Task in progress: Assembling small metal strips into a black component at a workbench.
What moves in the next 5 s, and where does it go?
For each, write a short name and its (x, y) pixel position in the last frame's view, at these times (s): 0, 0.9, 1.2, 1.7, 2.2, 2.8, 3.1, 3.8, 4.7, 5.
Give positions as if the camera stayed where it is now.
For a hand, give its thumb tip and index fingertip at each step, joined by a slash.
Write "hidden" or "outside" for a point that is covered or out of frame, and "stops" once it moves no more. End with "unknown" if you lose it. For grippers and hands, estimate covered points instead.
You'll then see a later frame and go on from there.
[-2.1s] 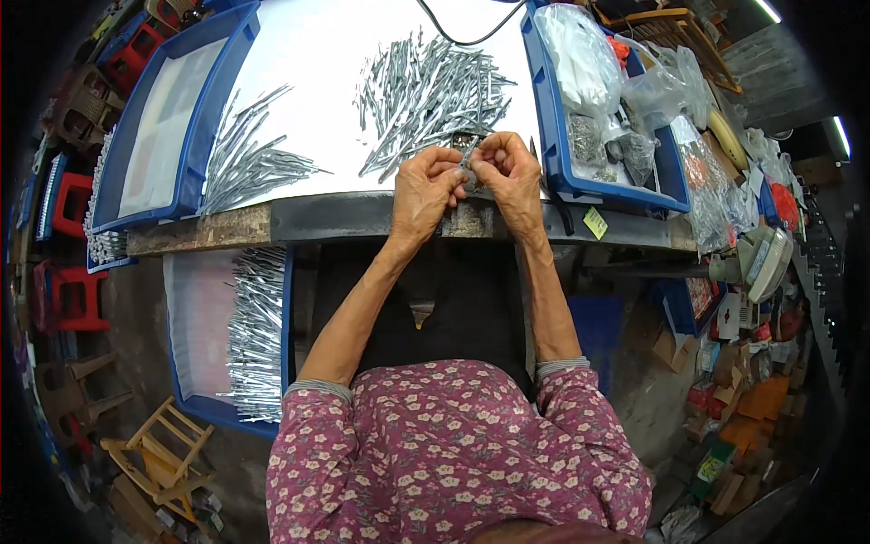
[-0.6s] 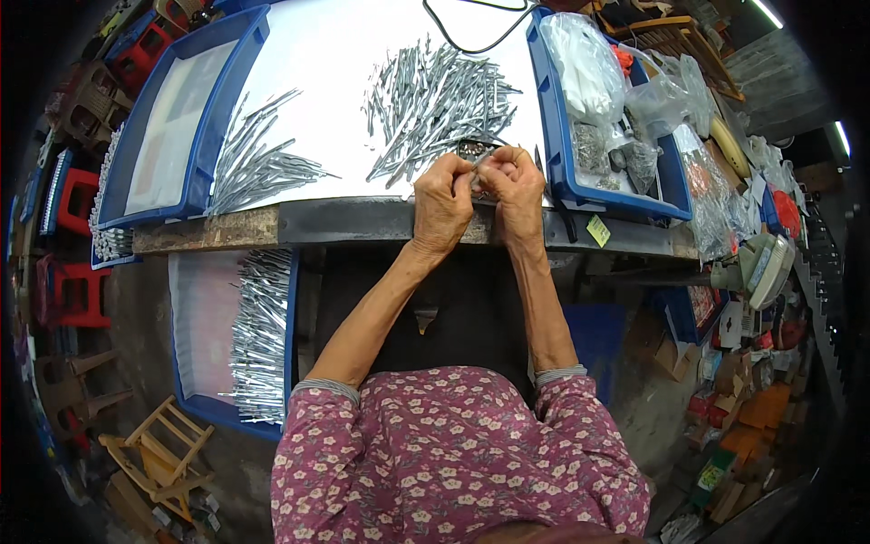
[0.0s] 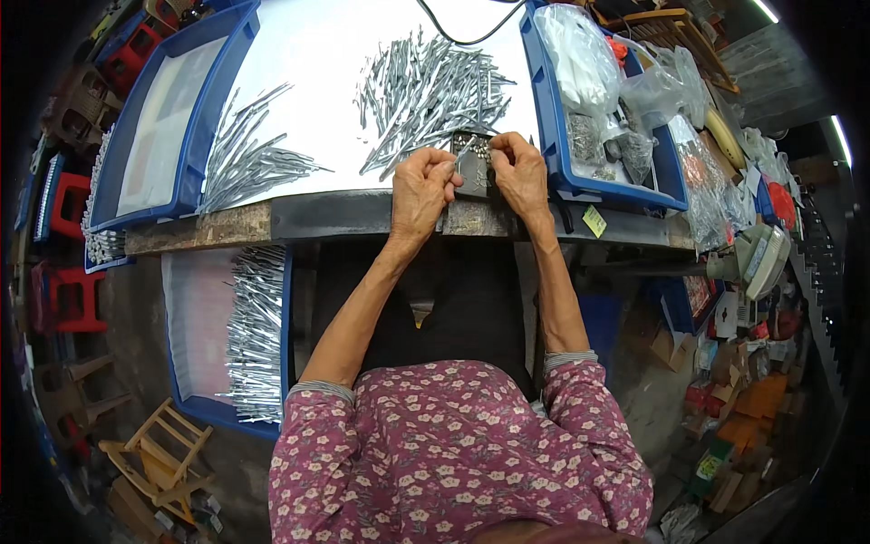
thin silver metal strip: (457, 159) (451, 161) (454, 158) (457, 157) (458, 158) (463, 148) (464, 148) (468, 140) (467, 143) (397, 89)
left hand: (449, 164)/(456, 166) (445, 173)/(448, 168) (450, 170)/(451, 165) (450, 167)/(453, 164) (449, 168)/(452, 163) (455, 160)/(459, 155) (457, 157)/(462, 152) (458, 153)/(462, 149) (455, 157)/(459, 157) (402, 116)/(403, 105)
right hand: (498, 149)/(496, 145) (479, 156)/(489, 156) (481, 152)/(488, 152) (462, 165)/(467, 157) (461, 165)/(473, 154) (472, 153)/(480, 138) (474, 152)/(480, 142) (481, 139)/(471, 136) (476, 136)/(482, 122) (474, 144)/(475, 127)

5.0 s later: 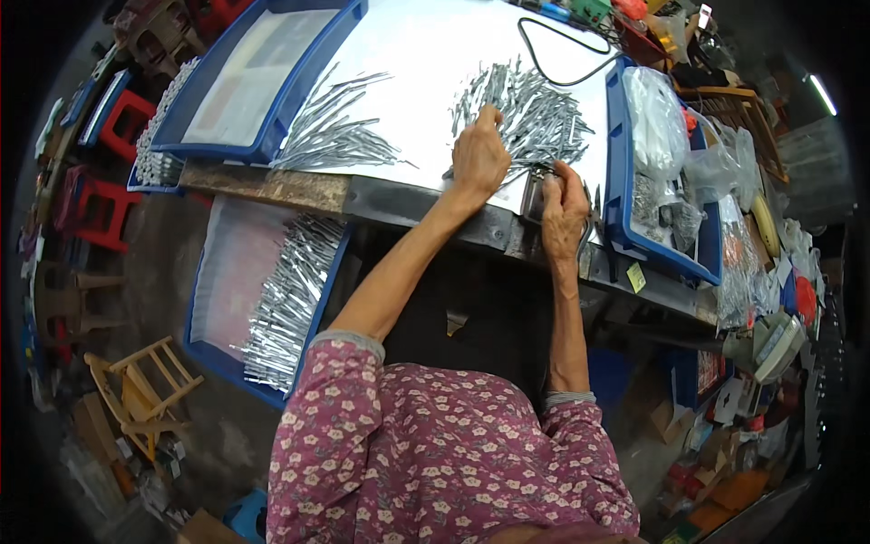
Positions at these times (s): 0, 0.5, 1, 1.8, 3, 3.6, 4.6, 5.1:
thin silver metal strip: hidden hidden hidden hidden (448, 140) (527, 183) (535, 189) (537, 188)
left hand: (491, 135)/(494, 125) (457, 128)/(466, 116) (375, 134)/(382, 129) (387, 124)/(386, 120) (442, 136)/(442, 141) (520, 192)/(526, 190) (524, 195)/(525, 195) (527, 196)/(528, 196)
right hand: (550, 178)/(554, 163) (553, 195)/(557, 181) (549, 194)/(552, 181) (564, 202)/(565, 191) (541, 207)/(547, 205) (550, 196)/(552, 197) unknown

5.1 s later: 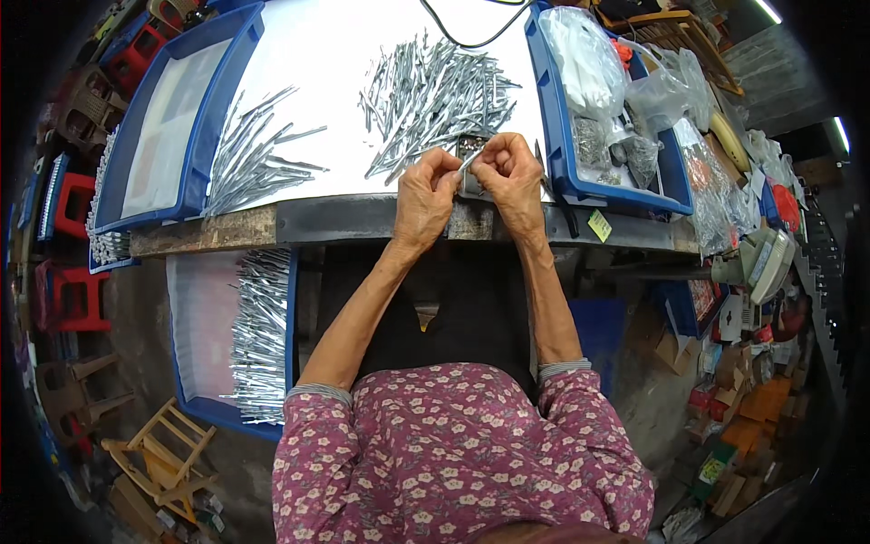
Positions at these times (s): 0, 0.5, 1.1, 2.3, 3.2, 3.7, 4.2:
thin silver metal strip: (468, 162) (466, 158) (469, 160) (448, 157) (452, 159) stops
left hand: (459, 173)/(460, 173) (452, 170)/(452, 171) (454, 172)/(454, 170) (440, 172)/(441, 173) (445, 169)/(448, 165) stops
right hand: (475, 163)/(485, 150) (470, 162)/(482, 146) (472, 163)/(481, 144) (472, 153)/(472, 144) (470, 161)/(474, 156) (459, 168)/(466, 157) (465, 164)/(476, 147)

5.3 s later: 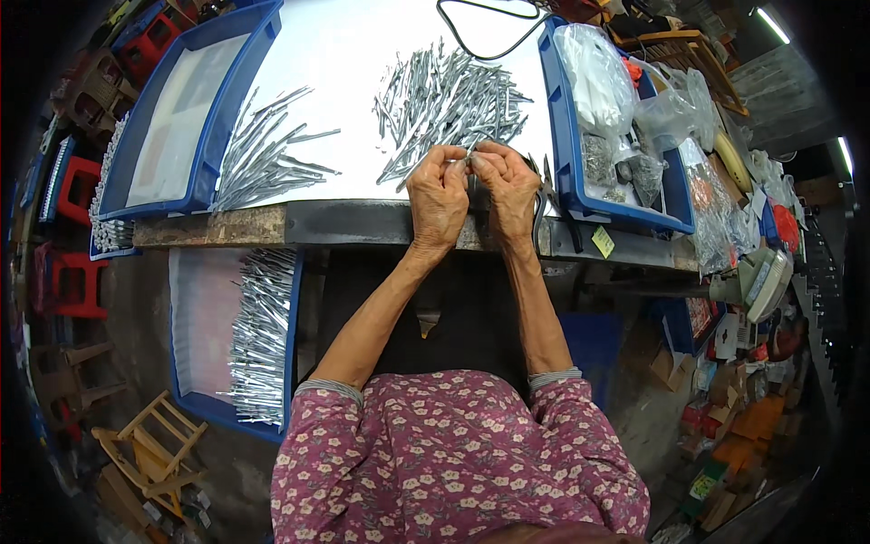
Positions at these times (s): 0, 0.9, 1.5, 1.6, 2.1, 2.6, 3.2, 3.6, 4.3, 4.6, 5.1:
thin silver metal strip: (470, 154) (474, 149) (477, 147) (473, 151) (467, 154) (465, 149) (391, 87) hidden hidden hidden hidden
thin silver metal strip: hidden hidden hidden hidden hidden hidden hidden hidden (289, 133) (349, 131) (417, 173)
left hand: (460, 162)/(464, 159) (465, 161)/(469, 158) (465, 159)/(469, 152) (463, 159)/(467, 154) (460, 159)/(464, 157) (455, 160)/(459, 158) (393, 114)/(393, 94) (308, 137)/(315, 130) (279, 142)/(281, 137) (348, 140)/(352, 135) (414, 178)/(416, 169)
right hand: (478, 160)/(481, 150) (478, 154)/(483, 151) (491, 143)/(477, 148) (487, 145)/(475, 146) (471, 154)/(485, 137) (474, 141)/(480, 125) (478, 166)/(481, 146) (477, 173)/(479, 155) (522, 176)/(520, 166) (521, 182)/(518, 174) (502, 183)/(502, 177)

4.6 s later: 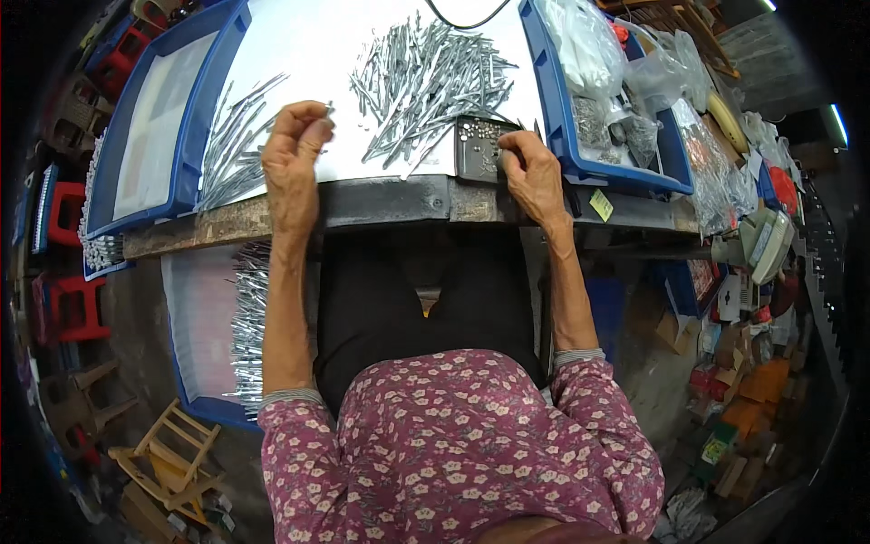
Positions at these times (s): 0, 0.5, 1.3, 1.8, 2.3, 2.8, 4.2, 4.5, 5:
thin silver metal strip: (326, 112) (401, 147) (448, 153) (458, 151) (460, 154) (463, 150) (449, 144) (447, 147) (439, 150)
left hand: (326, 121)/(330, 115) (398, 152)/(400, 143) (443, 161)/(444, 158) (454, 159)/(454, 158) (454, 159)/(454, 160) (459, 161)/(456, 160) (443, 156)/(445, 157) (443, 164)/(442, 164) (437, 158)/(437, 151)
right hand: (511, 149)/(508, 141) (491, 151)/(492, 145) (491, 143)/(491, 141) (478, 152)/(474, 145) (472, 154)/(472, 151) (471, 154)/(474, 149) (474, 136)/(476, 130) (468, 136)/(472, 132) (465, 146)/(468, 141)

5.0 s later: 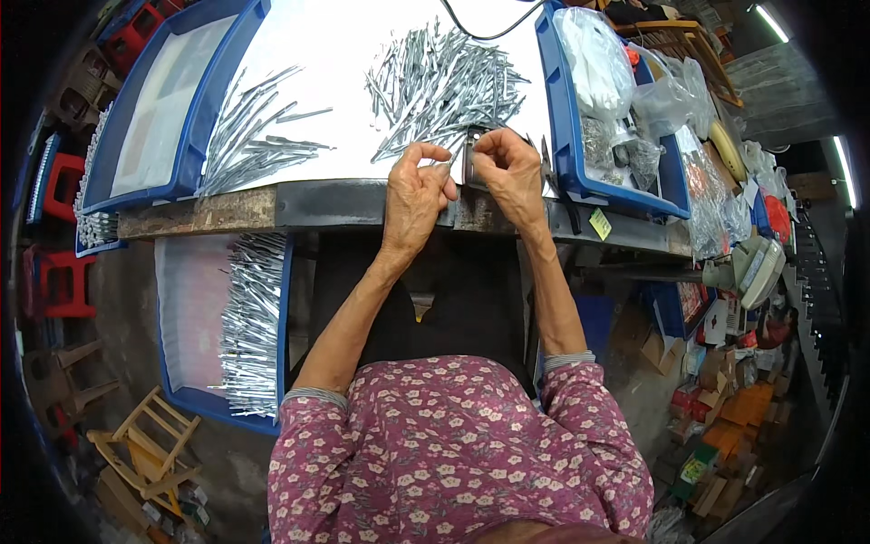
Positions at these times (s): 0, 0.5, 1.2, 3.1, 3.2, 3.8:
thin silver metal strip: (451, 158) (453, 160) (448, 163) (423, 135) stops
left hand: (450, 165)/(450, 158) (445, 165)/(446, 160) (440, 167)/(442, 160) (411, 142)/(413, 138) (413, 143)/(414, 139) (415, 149)/(418, 148)
right hand: (476, 156)/(479, 151) (458, 166)/(466, 156) (455, 165)/(464, 156) (437, 127)/(428, 125) (437, 127)/(430, 124) (431, 132)/(439, 113)

